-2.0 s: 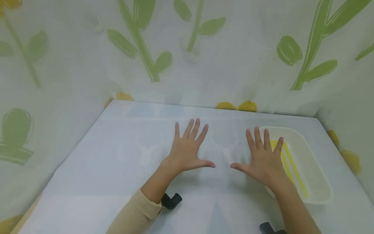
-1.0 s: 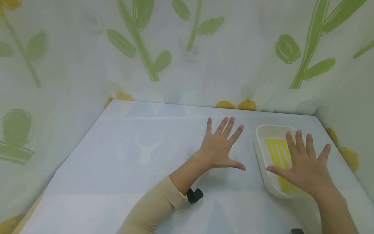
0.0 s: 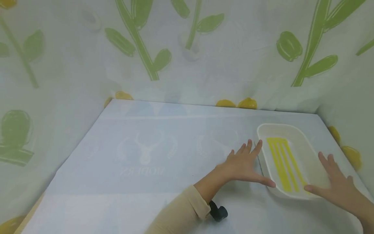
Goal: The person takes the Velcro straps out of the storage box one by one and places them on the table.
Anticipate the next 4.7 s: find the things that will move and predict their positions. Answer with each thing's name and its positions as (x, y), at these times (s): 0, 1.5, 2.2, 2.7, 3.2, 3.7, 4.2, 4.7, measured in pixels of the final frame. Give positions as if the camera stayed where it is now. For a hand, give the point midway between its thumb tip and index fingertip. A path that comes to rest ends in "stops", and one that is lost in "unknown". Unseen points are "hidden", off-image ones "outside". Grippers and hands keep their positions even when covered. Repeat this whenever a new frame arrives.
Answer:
white plastic storage box: (293, 161) (287, 160) (279, 160) (271, 158) (266, 157) (259, 157) (251, 157) (245, 157)
left hand: (268, 160) (265, 160) (257, 161) (251, 160) (244, 159) (237, 159) (228, 158) (222, 158)
right hand: (313, 167) (312, 174) (305, 172) (298, 170) (291, 171) (283, 170) (276, 170) (268, 170)

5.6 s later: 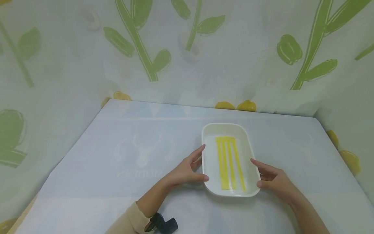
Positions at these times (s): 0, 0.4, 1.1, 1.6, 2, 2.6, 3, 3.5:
white plastic storage box: (230, 160) (223, 160) (217, 161) stops
left hand: (206, 162) (199, 161) (192, 163) (191, 161) (187, 142) (204, 125) (220, 129) (227, 140)
right hand: (252, 172) (245, 172) (239, 172) stops

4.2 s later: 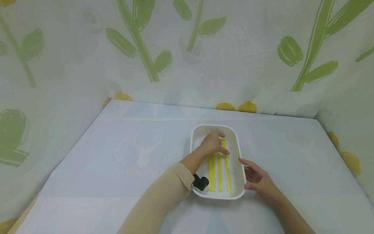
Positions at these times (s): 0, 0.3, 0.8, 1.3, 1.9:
yellow Velcro strap: (227, 166) (227, 166) (229, 168) (230, 159) (231, 152)
left hand: (226, 145) (226, 147) (228, 149) (232, 140) (233, 130)

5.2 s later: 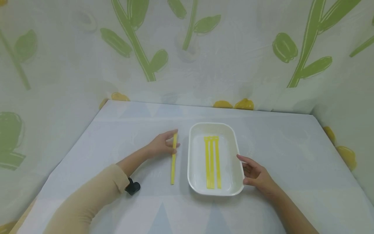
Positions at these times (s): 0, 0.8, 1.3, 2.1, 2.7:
left hand: (176, 141) (174, 146) (175, 146) (191, 127) (214, 122)

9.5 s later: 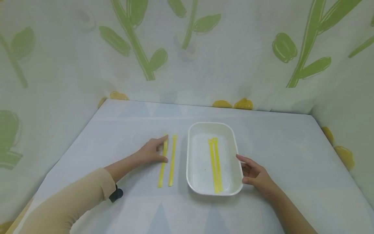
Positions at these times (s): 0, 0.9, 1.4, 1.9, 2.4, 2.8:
left hand: (167, 149) (168, 149) (171, 140) (184, 132) (201, 122) (215, 119)

